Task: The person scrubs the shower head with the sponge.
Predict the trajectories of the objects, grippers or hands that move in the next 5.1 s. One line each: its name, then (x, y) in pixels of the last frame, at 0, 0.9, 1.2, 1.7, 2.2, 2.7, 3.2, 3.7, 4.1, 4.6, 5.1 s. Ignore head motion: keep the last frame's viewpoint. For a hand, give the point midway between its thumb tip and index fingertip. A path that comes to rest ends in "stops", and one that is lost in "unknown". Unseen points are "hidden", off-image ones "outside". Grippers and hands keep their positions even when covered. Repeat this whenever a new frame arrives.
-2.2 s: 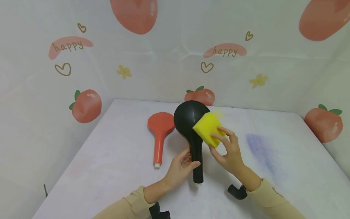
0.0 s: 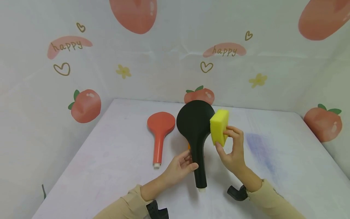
black shower head: (196, 135) (196, 133) (200, 135) (196, 129) (201, 129) (205, 133) (204, 134) (203, 135) (203, 136) (201, 139) (201, 139)
yellow sponge: (219, 127) (223, 121) (227, 114) (230, 115) (233, 109) (231, 110) (230, 111) (230, 112) (226, 112) (216, 119) (215, 121)
left hand: (198, 159) (197, 158) (198, 161) (192, 155) (189, 152) (188, 153) (186, 153) stops
right hand: (221, 137) (227, 128) (231, 118) (235, 120) (240, 112) (240, 112) (237, 115) (233, 117) (230, 119) (218, 129) (213, 132)

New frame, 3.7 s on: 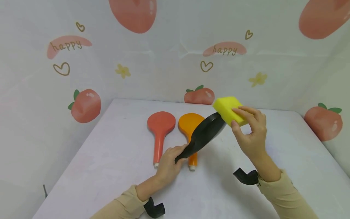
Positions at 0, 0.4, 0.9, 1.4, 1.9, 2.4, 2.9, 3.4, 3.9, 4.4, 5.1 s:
black shower head: (203, 135) (203, 135) (201, 138) (201, 139) (199, 139) (195, 143) (213, 128) (207, 124) (191, 131) (193, 133) (193, 141)
yellow sponge: (230, 111) (227, 112) (216, 119) (215, 120) (213, 121) (206, 127) (198, 136) (197, 138) (215, 130) (215, 128) (207, 131)
left hand: (186, 153) (186, 153) (186, 155) (186, 155) (185, 153) (184, 153) (186, 153) (187, 153) (186, 148) (192, 151) (197, 159)
right hand: (233, 117) (230, 119) (218, 128) (213, 132) (211, 133) (204, 140) (196, 150) (197, 152) (214, 143) (214, 141) (207, 144)

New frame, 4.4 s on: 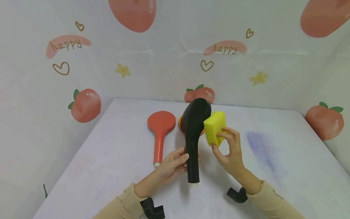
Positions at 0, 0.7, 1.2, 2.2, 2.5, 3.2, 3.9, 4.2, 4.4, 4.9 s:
black shower head: (193, 133) (194, 141) (194, 147) (196, 152) (197, 152) (201, 149) (199, 150) (200, 148) stops
yellow sponge: (215, 128) (207, 131) (202, 133) (196, 134) (195, 134) (210, 119) (197, 130) (212, 120) (210, 123) (202, 133)
left hand: (192, 151) (197, 159) (198, 162) (195, 160) (196, 161) (197, 164) (196, 163) (196, 163) (196, 163) (195, 160)
right hand: (215, 141) (207, 144) (204, 146) (197, 147) (195, 147) (209, 130) (199, 143) (211, 131) (209, 135) (204, 144)

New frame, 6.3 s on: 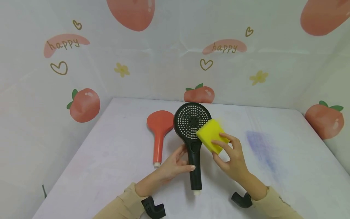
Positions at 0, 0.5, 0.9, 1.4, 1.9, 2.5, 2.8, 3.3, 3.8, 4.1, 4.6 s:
black shower head: (193, 139) (191, 140) (190, 138) (190, 138) (190, 136) (188, 135) (186, 135) (187, 135) (183, 132) stops
yellow sponge: (213, 136) (208, 143) (207, 142) (206, 144) (205, 143) (200, 147) (200, 154) (197, 154) (196, 173) (197, 159) (199, 159)
left hand: (191, 155) (191, 154) (192, 154) (186, 141) (186, 141) (184, 140) (180, 138) (181, 138) (176, 133) stops
right hand: (212, 148) (207, 156) (208, 157) (208, 158) (206, 155) (203, 160) (205, 167) (199, 168) (201, 182) (201, 171) (203, 173)

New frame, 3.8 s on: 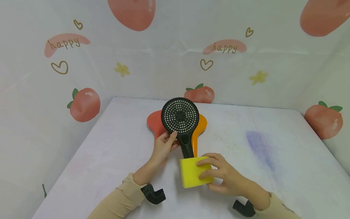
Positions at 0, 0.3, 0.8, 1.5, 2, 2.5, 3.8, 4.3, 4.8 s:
black shower head: (183, 131) (184, 134) (184, 133) (184, 132) (172, 123) (172, 124) (186, 135) stops
yellow sponge: (196, 172) (197, 159) (199, 158) (206, 144) (202, 157) (201, 159) (203, 145) (202, 146) (201, 148)
left hand: (176, 132) (177, 135) (176, 134) (177, 135) (166, 127) (166, 128) (179, 136) (181, 132) (184, 134)
right hand: (201, 181) (201, 171) (203, 172) (206, 155) (206, 168) (206, 170) (205, 156) (204, 158) (203, 160)

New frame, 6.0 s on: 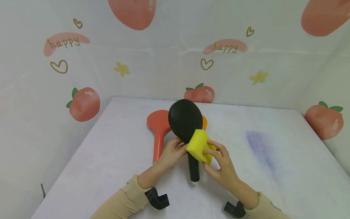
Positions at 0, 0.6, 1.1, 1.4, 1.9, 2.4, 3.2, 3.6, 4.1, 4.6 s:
black shower head: (188, 133) (188, 134) (188, 132) (189, 132) (184, 132) (188, 133) (183, 131) (185, 131) (180, 125) (183, 125)
yellow sponge: (201, 146) (200, 148) (200, 146) (197, 151) (195, 175) (197, 153) (195, 171) (200, 141) (200, 157) (201, 145)
left hand: (190, 142) (185, 137) (185, 136) (183, 136) (175, 130) (179, 132) (173, 129) (177, 132) (170, 126) (173, 127)
right hand: (203, 159) (202, 160) (202, 159) (199, 163) (199, 184) (200, 164) (199, 180) (204, 155) (204, 170) (203, 156)

